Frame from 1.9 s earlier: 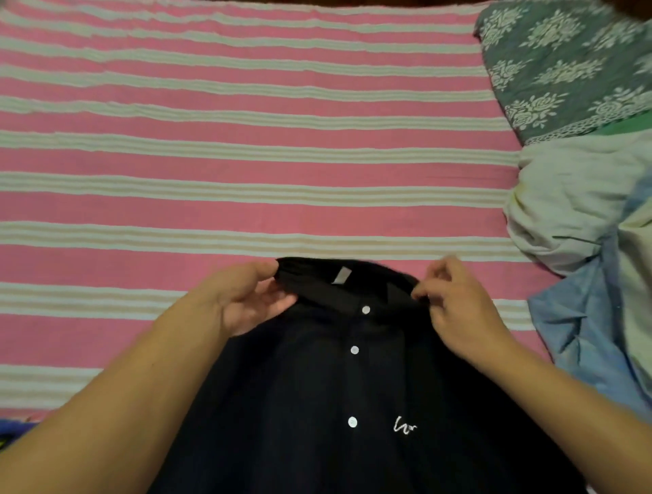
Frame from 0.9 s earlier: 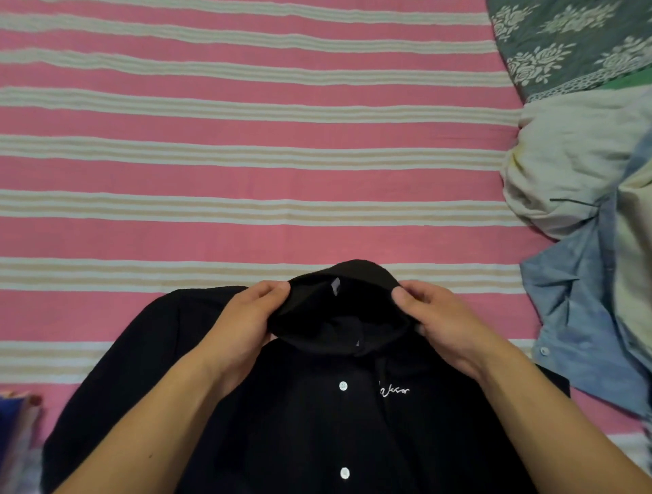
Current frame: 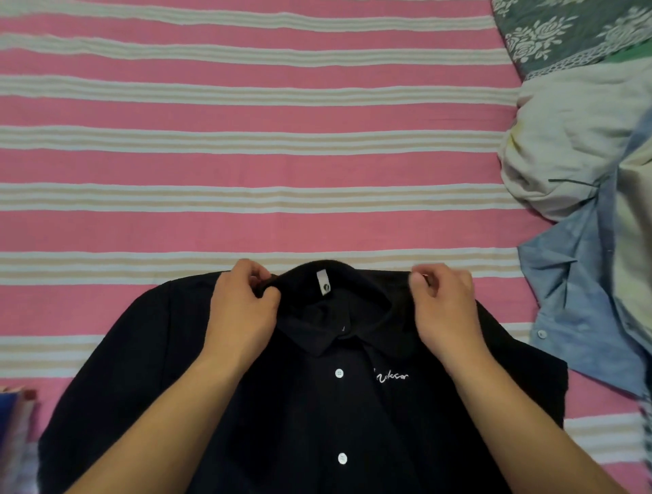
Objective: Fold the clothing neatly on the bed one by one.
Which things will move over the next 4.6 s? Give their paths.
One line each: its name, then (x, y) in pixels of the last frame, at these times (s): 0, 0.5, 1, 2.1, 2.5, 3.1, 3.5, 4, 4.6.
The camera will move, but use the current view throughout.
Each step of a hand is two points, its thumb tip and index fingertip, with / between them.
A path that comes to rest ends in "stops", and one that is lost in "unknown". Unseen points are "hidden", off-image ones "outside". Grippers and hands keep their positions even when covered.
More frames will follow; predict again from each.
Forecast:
black short-sleeved button-up shirt: (341, 433) (337, 411) (338, 415) (336, 425) (325, 444) (360, 490) (361, 493) outside (352, 433)
left hand: (269, 287)/(273, 278) (253, 235)/(258, 238) (352, 243)/(350, 270) (284, 263)/(279, 216) outside/(304, 454) (351, 476)/(342, 432) outside outside outside
right hand: (415, 272)/(409, 266) (356, 220)/(373, 225) (362, 303)/(374, 282) (391, 235)/(390, 220) (544, 404)/(541, 426) (628, 353)/(593, 339) outside outside outside

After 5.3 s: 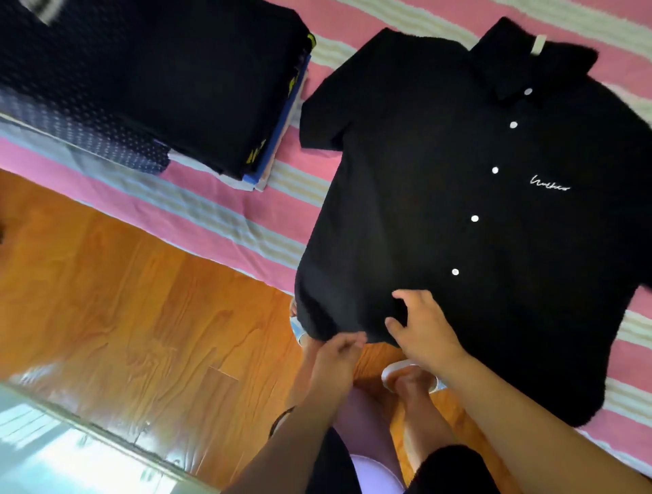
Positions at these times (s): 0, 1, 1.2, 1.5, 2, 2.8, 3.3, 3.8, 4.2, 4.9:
black short-sleeved button-up shirt: (477, 221) (467, 211) (455, 199) (476, 222) (474, 225) (467, 229) (468, 227) (469, 228) (471, 224) (451, 188)
left hand: (360, 343)/(365, 340) (311, 144)/(309, 161) (336, 89)/(327, 86) (424, 164)/(452, 117) (363, 202)/(363, 195) (404, 200)/(407, 167) (409, 227)/(400, 223) (385, 222)/(383, 217) (352, 214)/(357, 193) (326, 157)/(316, 156)
right hand: (387, 316)/(395, 287) (408, 150)/(413, 112) (401, 140)/(416, 123) (529, 124)/(485, 137) (467, 160)/(484, 132) (490, 157)/(472, 174) (480, 169)/(478, 184) (462, 189)/(465, 192) (460, 169)/(489, 162) (373, 28)/(373, 32)

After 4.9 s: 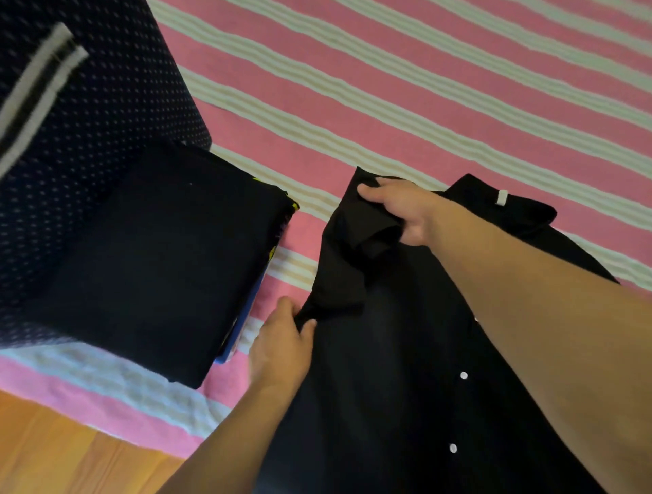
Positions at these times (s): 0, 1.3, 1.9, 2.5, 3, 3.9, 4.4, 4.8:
black short-sleeved button-up shirt: (458, 375) (453, 371) (464, 377) (470, 380) (474, 381) (615, 405) (507, 389) (500, 390)
left hand: (308, 316)/(296, 316) (315, 314)/(309, 319) (316, 339)/(332, 301) (370, 313)/(349, 309) (400, 332)/(380, 318) outside (579, 303)/(554, 297) (638, 301)/(618, 300)
right hand: (357, 193)/(356, 194) (364, 182)/(360, 168) (388, 331)/(384, 293) (471, 373)/(475, 337) (551, 403)/(556, 368) outside (619, 445)/(628, 414) (635, 433)/(635, 437)

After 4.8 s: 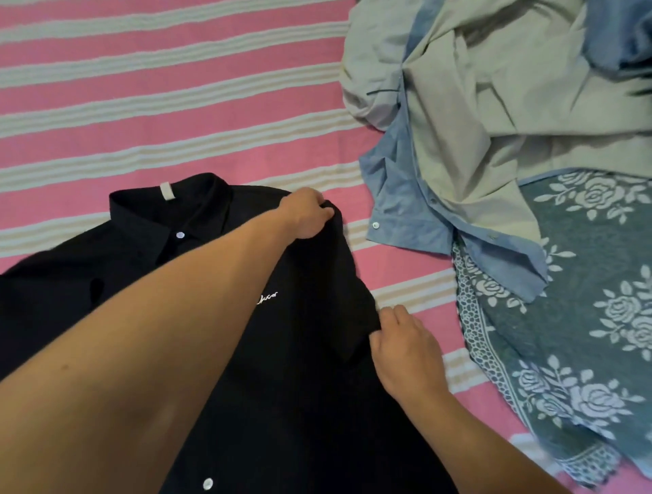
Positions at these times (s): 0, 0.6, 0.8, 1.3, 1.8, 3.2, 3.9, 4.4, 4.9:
black short-sleeved button-up shirt: (219, 392) (202, 395) (202, 394) (199, 365) (185, 340) (157, 366) (231, 360) (226, 359) (231, 353)
left hand: (332, 206)/(324, 215) (200, 274)/(184, 241) (34, 289)/(16, 258) (17, 240)/(18, 246) (49, 384)/(12, 358) (3, 259)/(4, 260) (153, 235)/(193, 221) (123, 194)/(116, 181) (162, 275)/(191, 275)
right hand: (383, 331)/(386, 334) (345, 298)/(339, 262) (330, 255)/(328, 245) (296, 181)/(309, 181) (272, 298)/(275, 257) outside outside outside outside

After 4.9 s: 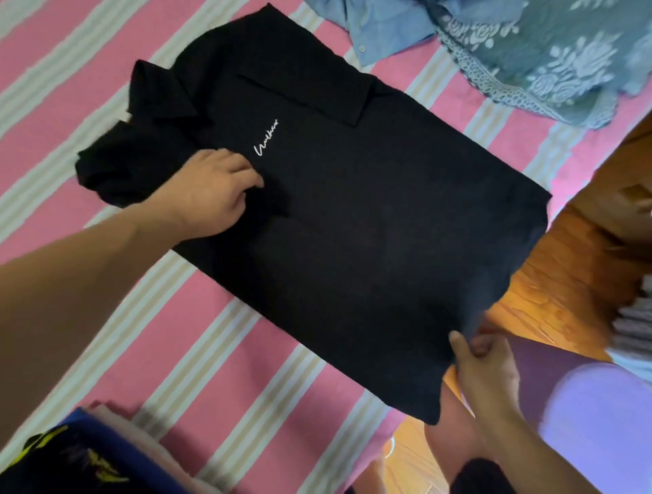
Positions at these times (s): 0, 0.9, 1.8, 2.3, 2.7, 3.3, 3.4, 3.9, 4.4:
black short-sleeved button-up shirt: (336, 209) (342, 212) (332, 219) (332, 218) (323, 209) (296, 193) (291, 192) (299, 195) (310, 200)
left hand: (232, 194)/(253, 181) (164, 173)/(165, 170) (141, 181)/(141, 181) (199, 167)/(194, 135) (193, 190)/(168, 156) (91, 181)/(98, 166) (76, 175)/(87, 167) (64, 160)/(65, 173) (162, 148)/(157, 127)
right hand: (455, 333)/(466, 343) (463, 335)/(470, 320) (445, 371)/(442, 384) (449, 349)/(450, 354) (295, 246)/(292, 209) (299, 237)/(303, 205) (299, 237)/(302, 205) stops

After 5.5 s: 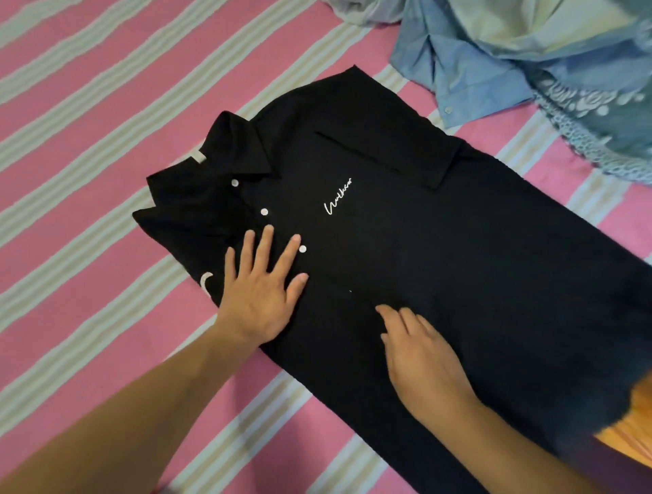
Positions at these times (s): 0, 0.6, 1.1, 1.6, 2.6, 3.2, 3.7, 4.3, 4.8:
black short-sleeved button-up shirt: (392, 275) (402, 274) (416, 288) (375, 313) (378, 301) (378, 311) (391, 318) (371, 309) (367, 301)
left hand: (303, 274)/(294, 239) (390, 129)/(428, 104) (313, 148)/(326, 136) (276, 187)/(279, 168) (370, 297)/(360, 292) (389, 299)/(381, 294) (400, 286)/(394, 277) (381, 300)/(364, 299) (391, 300)/(351, 296)
right hand: (381, 348)/(377, 311) (579, 262)/(603, 243) (642, 367)/(640, 368) (545, 450)/(543, 434) (650, 421)/outside (576, 443)/(565, 448) outside (577, 459)/(577, 443) outside

